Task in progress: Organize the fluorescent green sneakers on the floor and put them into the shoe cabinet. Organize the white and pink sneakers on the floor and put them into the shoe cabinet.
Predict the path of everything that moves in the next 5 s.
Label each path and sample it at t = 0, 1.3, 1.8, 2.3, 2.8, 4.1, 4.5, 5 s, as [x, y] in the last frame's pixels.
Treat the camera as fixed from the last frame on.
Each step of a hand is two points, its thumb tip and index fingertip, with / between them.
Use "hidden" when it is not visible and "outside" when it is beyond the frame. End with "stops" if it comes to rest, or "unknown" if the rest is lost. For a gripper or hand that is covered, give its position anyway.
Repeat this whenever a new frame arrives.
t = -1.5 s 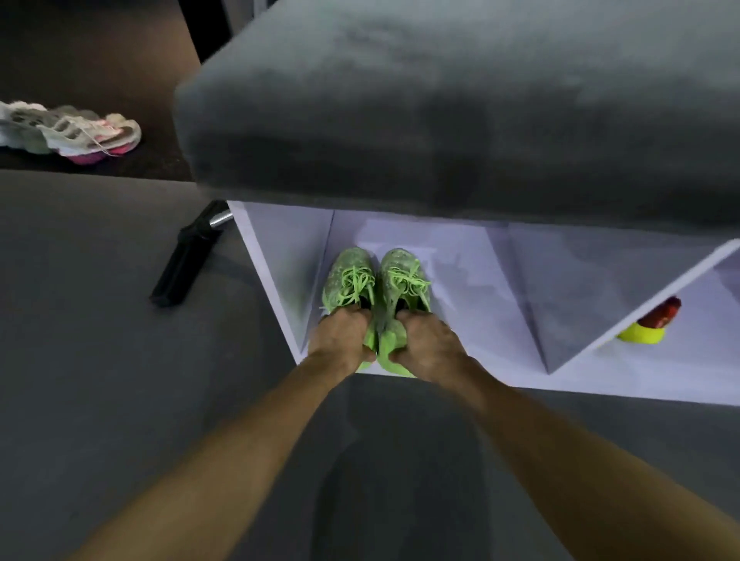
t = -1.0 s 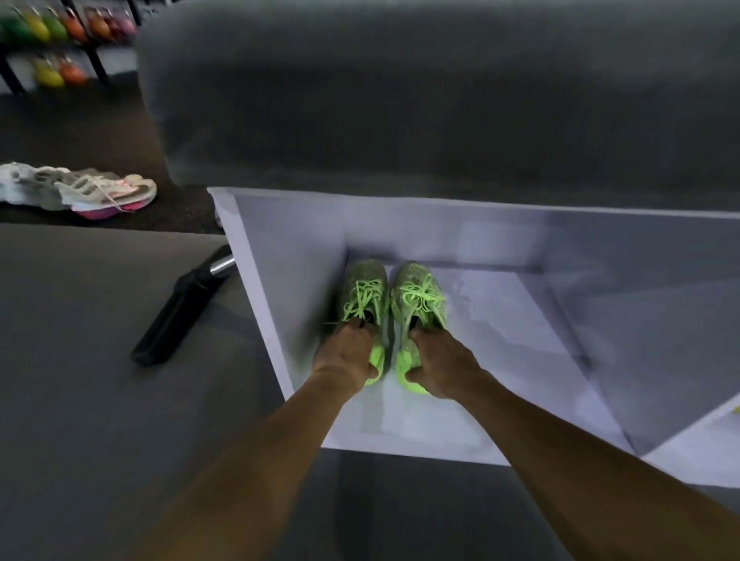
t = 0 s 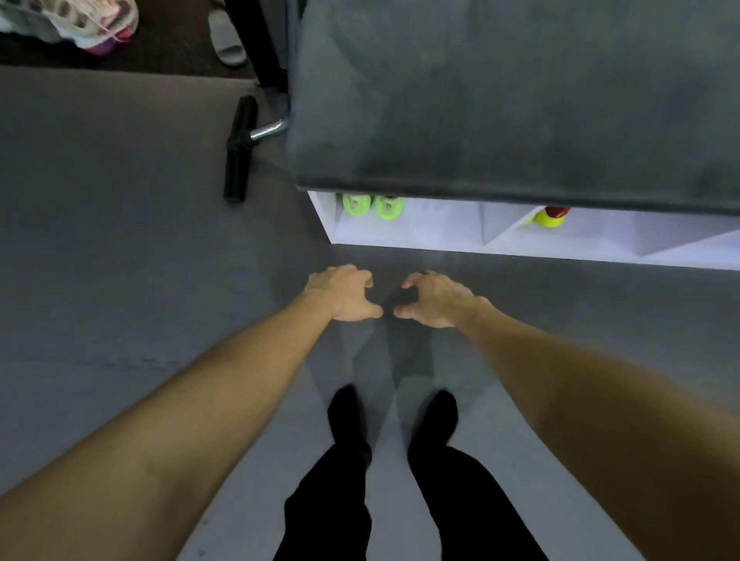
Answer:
white and pink sneaker: [102, 9] [102, 9] [102, 9] [102, 9] [102, 9] [102, 9] [102, 9] [79, 2]
white and pink sneaker: [92, 25] [92, 25] [92, 25] [92, 25] [92, 25] [92, 25] [92, 25] [91, 6]
left hand: [383, 313]/[370, 283] [28, 461]/[38, 462] outside outside outside outside outside [41, 7]/[52, 9]
right hand: [396, 311]/[403, 283] [152, 399]/[178, 379] outside outside outside outside [31, 7]/[58, 4] [59, 22]/[69, 21]

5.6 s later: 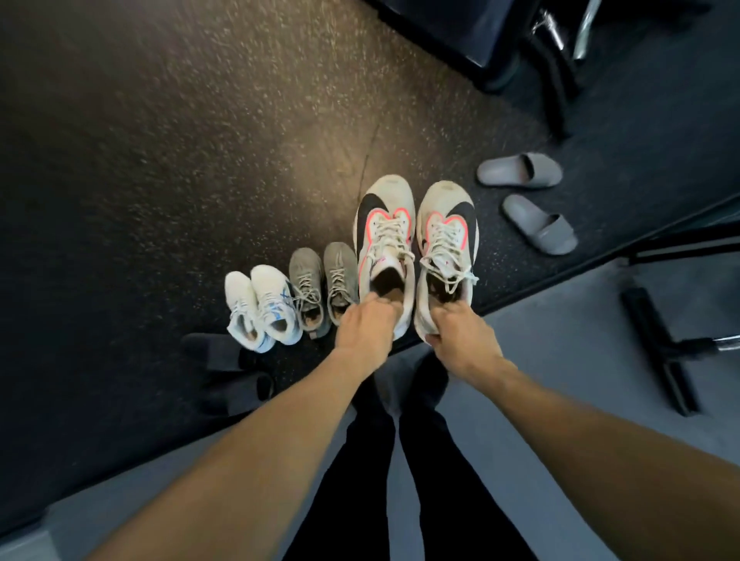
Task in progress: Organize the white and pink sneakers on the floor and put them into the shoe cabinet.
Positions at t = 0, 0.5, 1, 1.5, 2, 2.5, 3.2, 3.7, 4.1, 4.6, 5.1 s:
white and pink sneaker: [385, 252] [398, 264] [595, 227] outside outside outside hidden hidden hidden hidden outside
white and pink sneaker: [446, 257] [517, 275] outside outside outside hidden hidden hidden hidden hidden outside
left hand: [385, 330]/[392, 322] [408, 420]/[408, 399] [560, 430]/[567, 400] outside outside outside outside unknown
right hand: [429, 333]/[434, 322] [486, 421]/[495, 412] [673, 510]/[676, 504] outside outside outside unknown

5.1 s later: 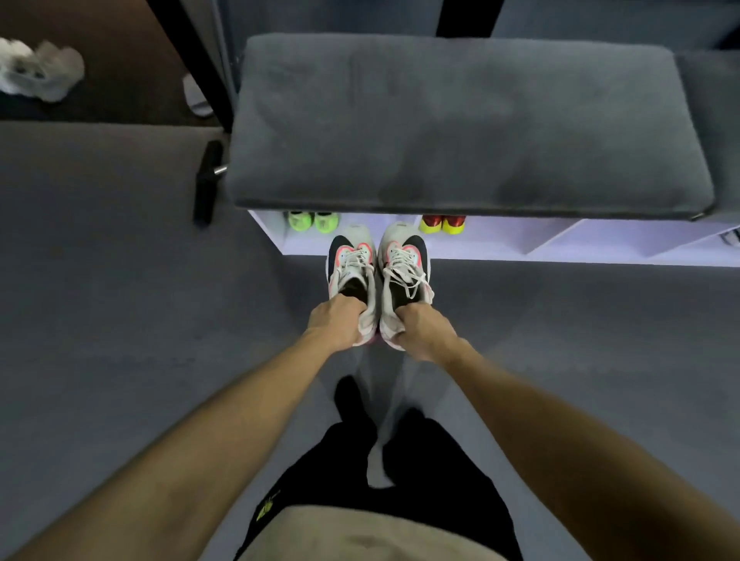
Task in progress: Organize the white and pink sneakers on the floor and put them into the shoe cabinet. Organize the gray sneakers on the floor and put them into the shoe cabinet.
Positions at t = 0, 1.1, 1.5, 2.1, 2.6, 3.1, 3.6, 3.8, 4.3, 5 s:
white and pink sneaker: [351, 278] [355, 215] [359, 207] [357, 218] [357, 218] [357, 218] [357, 218] [357, 218] hidden hidden
white and pink sneaker: [405, 278] [379, 216] [381, 210] [381, 220] [381, 220] [381, 220] [381, 220] [381, 220] hidden hidden
left hand: [366, 335]/[363, 327] [357, 237]/[360, 227] [360, 225]/[363, 210] [365, 262]/[359, 237] [390, 315]/[371, 284] [357, 360]/[328, 344] [170, 355]/[156, 351] [50, 346]/[48, 341] outside outside
right hand: [389, 334]/[404, 335] [372, 237]/[374, 230] [373, 227]/[378, 213] [381, 264]/[386, 243] [409, 312]/[413, 283] [401, 354]/[394, 316] [208, 320]/[209, 289] [113, 301]/[125, 271] outside/[10, 207] outside

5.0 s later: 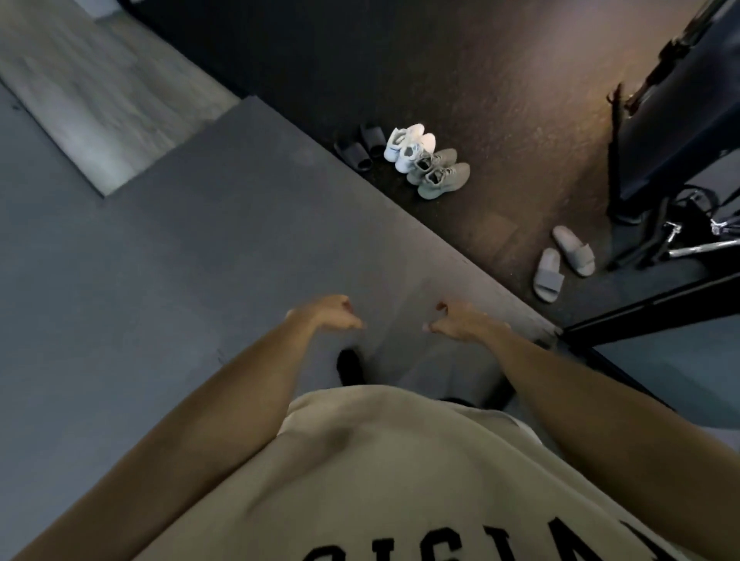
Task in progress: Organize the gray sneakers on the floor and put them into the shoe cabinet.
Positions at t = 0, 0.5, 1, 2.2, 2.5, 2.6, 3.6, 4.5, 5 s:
gray sneaker: [432, 165] [432, 165] [432, 165] [434, 162] [436, 151] [441, 139] [521, 22] [430, 248] [455, 512]
gray sneaker: [444, 180] [444, 180] [444, 180] [448, 177] [449, 163] [456, 151] [523, 35] [377, 273] [384, 544]
left hand: [365, 326]/[352, 313] [364, 170]/[353, 167] [397, 76]/[396, 72] [416, 170]/[422, 172] [421, 156]/[425, 159] [425, 145]/[428, 148] [474, 15]/[481, 24] [388, 215]/[390, 226] [417, 436]/[414, 455]
right hand: [421, 326]/[437, 308] [406, 196]/[425, 192] [439, 98]/[455, 103] [421, 183]/[428, 183] [433, 168]/[433, 167] [438, 155]/[438, 155] [467, 38]/[470, 26] [341, 238]/[347, 239] [354, 462]/[360, 467]

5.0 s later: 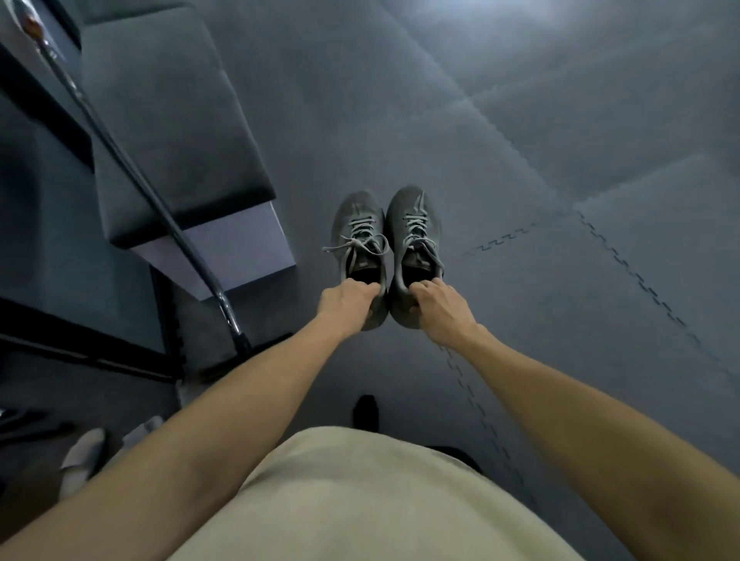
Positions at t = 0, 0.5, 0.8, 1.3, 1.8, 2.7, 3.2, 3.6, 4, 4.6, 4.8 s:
gray sneaker: [361, 251] [387, 118] [389, 48] outside outside outside outside outside [239, 38] [221, 90] [209, 95]
gray sneaker: [414, 250] [428, 113] [425, 36] outside outside outside outside outside [233, 25] [217, 79] [208, 84]
left hand: [365, 301]/[372, 292] [389, 154]/[395, 150] [394, 87]/[398, 84] [386, 5]/[387, 3] outside outside outside outside [257, 42]/[255, 41] [234, 94]/[229, 94] [219, 97]/[216, 100]
right hand: [419, 301]/[415, 297] [428, 155]/[427, 151] [428, 80]/[426, 79] outside outside outside outside outside [251, 29]/[250, 31] [230, 84]/[225, 86] [221, 89]/[217, 90]

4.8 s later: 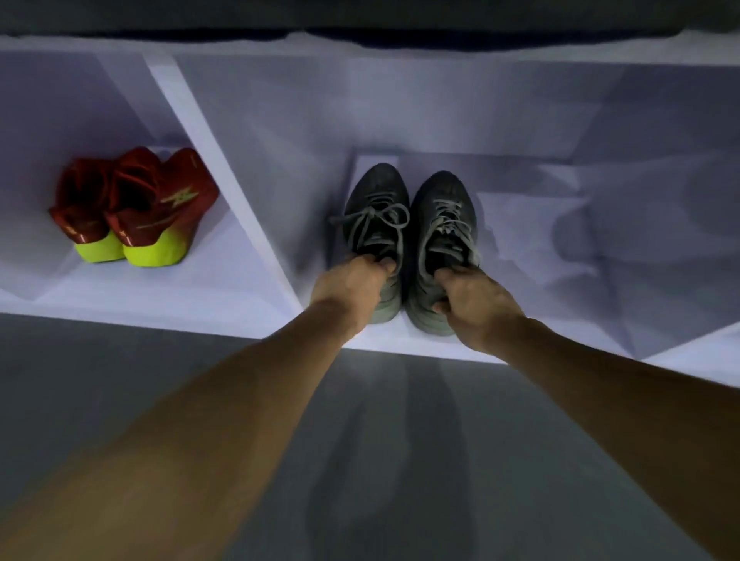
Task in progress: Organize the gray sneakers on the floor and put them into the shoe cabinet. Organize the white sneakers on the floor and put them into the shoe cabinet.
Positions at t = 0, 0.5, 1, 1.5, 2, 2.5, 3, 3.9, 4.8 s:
gray sneaker: [376, 235] [374, 206] [364, 236] [364, 236] [364, 236] [364, 236] hidden hidden hidden
gray sneaker: [442, 246] [434, 217] [433, 243] [433, 243] [433, 243] [433, 243] hidden hidden hidden
left hand: [376, 277]/[385, 270] [377, 268]/[382, 220] outside/[346, 431] unknown
right hand: [435, 300]/[437, 285] [417, 276]/[425, 235] outside/[515, 395] unknown

